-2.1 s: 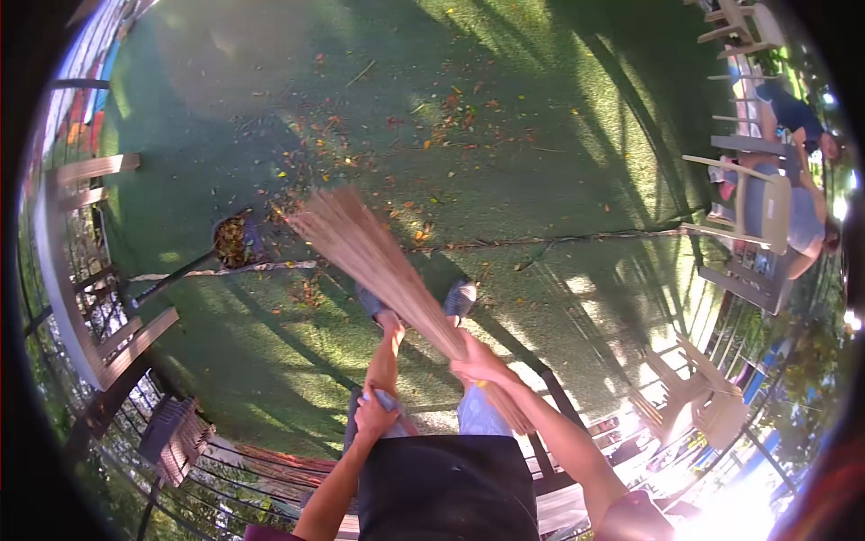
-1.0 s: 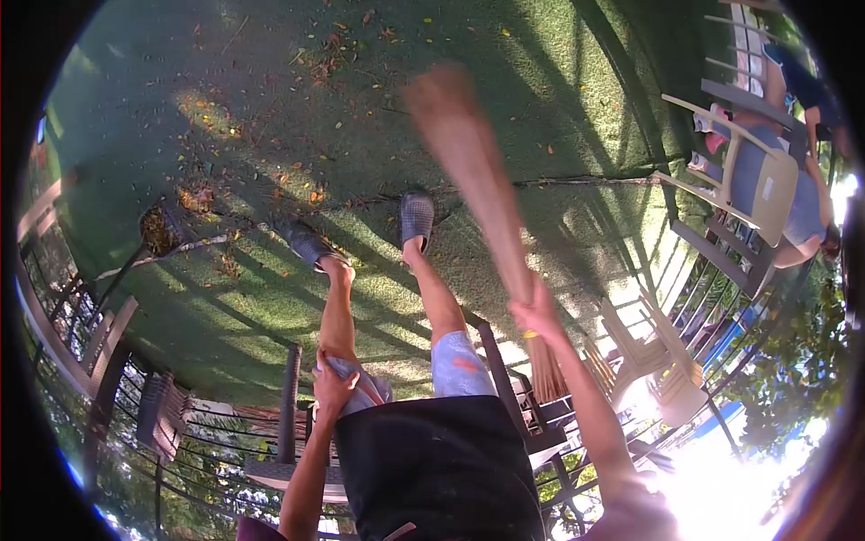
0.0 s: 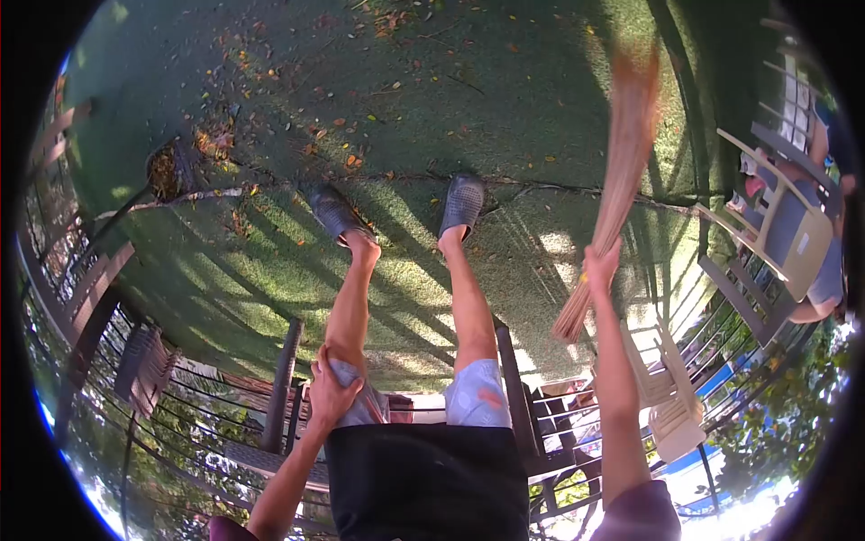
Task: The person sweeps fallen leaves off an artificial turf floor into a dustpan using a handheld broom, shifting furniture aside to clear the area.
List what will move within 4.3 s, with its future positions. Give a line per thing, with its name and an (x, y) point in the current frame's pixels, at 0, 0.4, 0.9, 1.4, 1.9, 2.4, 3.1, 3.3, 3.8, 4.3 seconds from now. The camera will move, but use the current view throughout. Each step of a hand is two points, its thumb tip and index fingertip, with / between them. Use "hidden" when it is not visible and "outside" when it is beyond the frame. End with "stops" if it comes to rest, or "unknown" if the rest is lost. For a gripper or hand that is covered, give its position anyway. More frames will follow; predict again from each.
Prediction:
brown stick broom with yellow band: (618, 192) (439, 133) (576, 129) (359, 171) (536, 94) (381, 135) (368, 90) (420, 47) outside outside
left hand: (360, 383)/(319, 345) (365, 384)/(323, 347) (363, 383)/(322, 346) (359, 379)/(318, 343) (352, 379)/(311, 342) (331, 372)/(294, 336) (406, 348)/(357, 317) (413, 346)/(360, 315) (422, 342)/(366, 316) (416, 340)/(359, 314)
right hand: (588, 244)/(611, 230) (444, 180)/(459, 155) (560, 198)/(581, 172) (400, 224)/(402, 186) (514, 132)/(531, 120) (445, 251)/(456, 188) (404, 131)/(410, 99) (503, 100)/(492, 59) outside (514, 52)/(507, 19)

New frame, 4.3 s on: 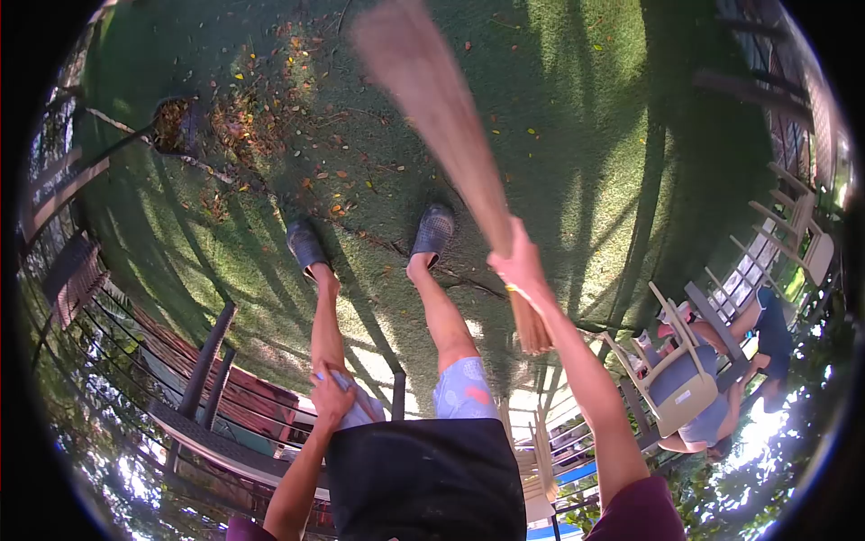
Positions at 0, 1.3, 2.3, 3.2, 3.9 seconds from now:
brown stick broom with yellow band: (470, 173) (685, 166) (743, 105) (731, 81) (670, 69)
left hand: (352, 390)/(317, 359) (452, 307)/(405, 254) (596, 275)/(558, 237) (610, 270)/(568, 239) (551, 275)/(499, 248)
right hand: (494, 254)/(507, 218) (665, 177)/(677, 174) (736, 116)/(739, 114) (720, 93)/(722, 90) (674, 121)/(678, 102)

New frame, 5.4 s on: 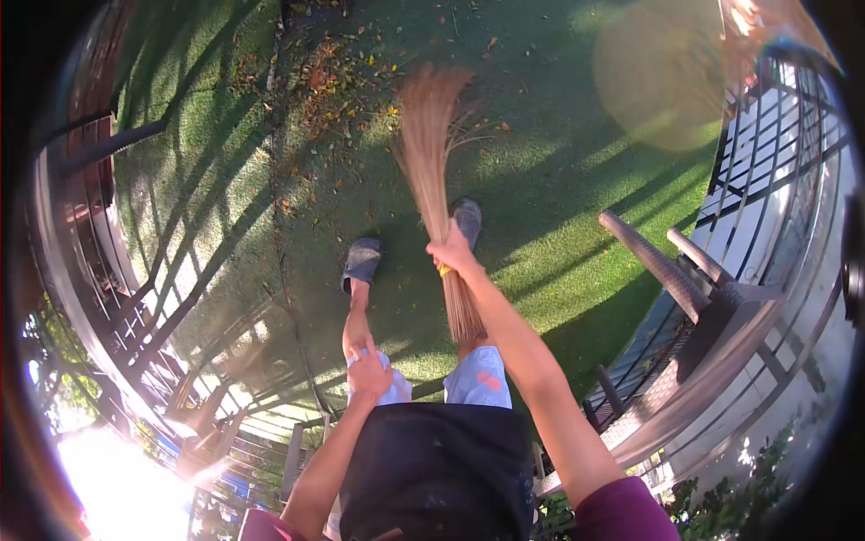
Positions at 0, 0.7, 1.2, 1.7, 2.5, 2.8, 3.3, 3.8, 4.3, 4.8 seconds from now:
brown stick broom with yellow band: (432, 200) (586, 130) (530, 161) (541, 144) (690, 54) (574, 30) (632, 29) (562, 68) outside (476, 40)
left hand: (388, 369)/(366, 340) (416, 378)/(389, 353) (423, 366)/(393, 337) (451, 326)/(420, 287) (469, 240)/(434, 211) (517, 240)/(481, 211) (527, 244)/(492, 222) (515, 238)/(480, 219) (505, 239)/(467, 219) (503, 235)/(466, 214)
right hand: (435, 246)/(446, 223) (571, 138)/(576, 136) (545, 218)/(554, 186) (538, 176)/(550, 161) (678, 72)/(682, 70) (581, 55)/(583, 48) (661, 77)/(658, 56) (601, 101)/(596, 84) outside (519, 61)/(509, 41)

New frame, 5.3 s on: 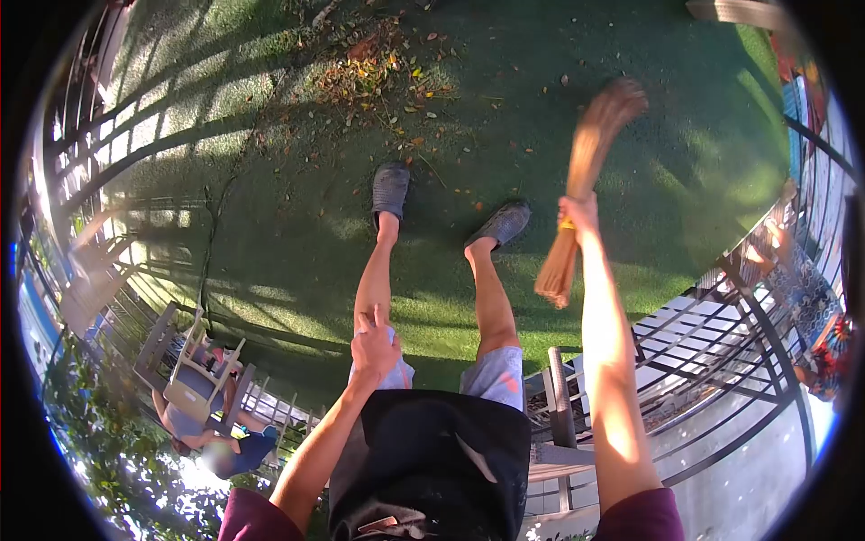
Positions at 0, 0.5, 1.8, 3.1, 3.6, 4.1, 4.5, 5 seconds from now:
brown stick broom with yellow band: (580, 185) (543, 197) (309, 214) (121, 150) (144, 177) (146, 153) (97, 146) hidden
left hand: (393, 337)/(377, 305) (388, 337)/(370, 304) (311, 320)/(308, 297) (131, 229)/(130, 203) (135, 228)/(134, 201) (101, 206)/(105, 188) unknown
right hand: (561, 202)/(572, 196) (524, 265)/(542, 241) (291, 240)/(310, 227) (109, 181)/(128, 163) (129, 200)/(149, 184) (133, 172)/(150, 161) (83, 188)/(101, 163) unknown

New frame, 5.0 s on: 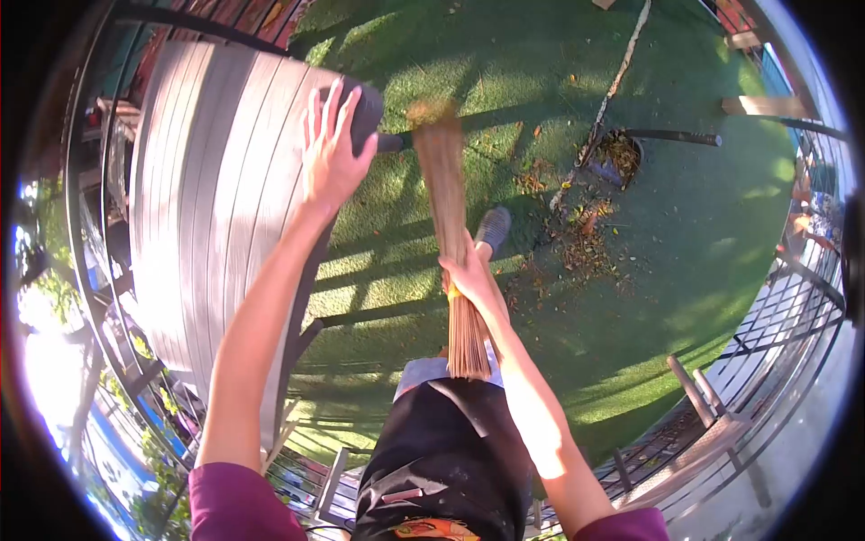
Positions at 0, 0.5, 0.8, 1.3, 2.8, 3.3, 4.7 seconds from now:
brown stick broom with yellow band: (451, 233) (527, 219) (512, 208) (548, 254) (583, 291) (547, 254) (529, 314)
right hand: (442, 259)/(463, 229) (511, 243)/(531, 230) (500, 233)/(524, 217) (530, 265)/(549, 262) (573, 306)/(584, 296) (535, 278)/(550, 261) (523, 311)/(519, 311)

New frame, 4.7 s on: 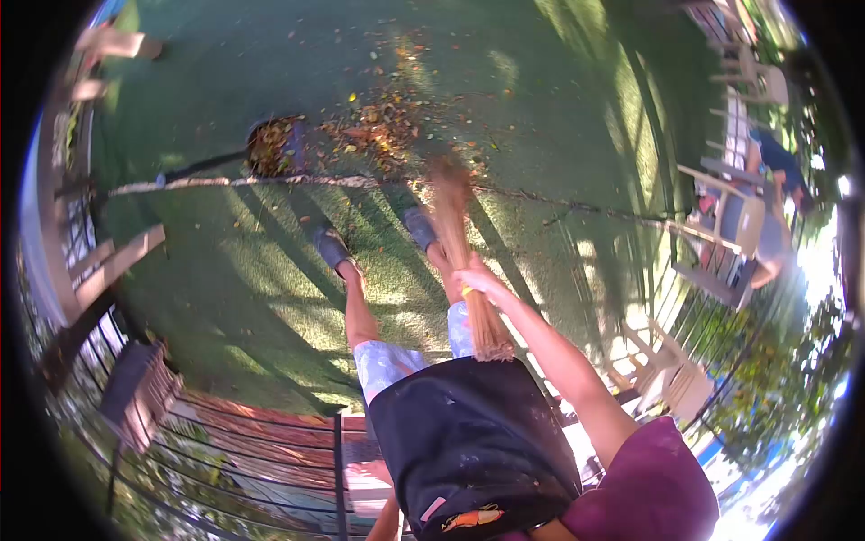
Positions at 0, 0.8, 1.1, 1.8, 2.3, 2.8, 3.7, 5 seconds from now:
brown stick broom with yellow band: (459, 257) (439, 285) (435, 296) (442, 297) (560, 335) (520, 320) (542, 329) (377, 259)
left hand: (365, 445)/(342, 458) (339, 376)/(315, 348) (367, 369)/(331, 332) (374, 363)/(348, 327) (376, 362)/(349, 327) (378, 364)/(352, 329) (375, 362)/(351, 328) (357, 358)/(328, 327)
right hand: (455, 277)/(461, 263) (433, 290)/(446, 282) (428, 329)/(439, 307) (449, 336)/(450, 305) (545, 338)/(545, 337) (518, 362)/(533, 338) (529, 348)/(543, 333) (377, 288)/(396, 263)

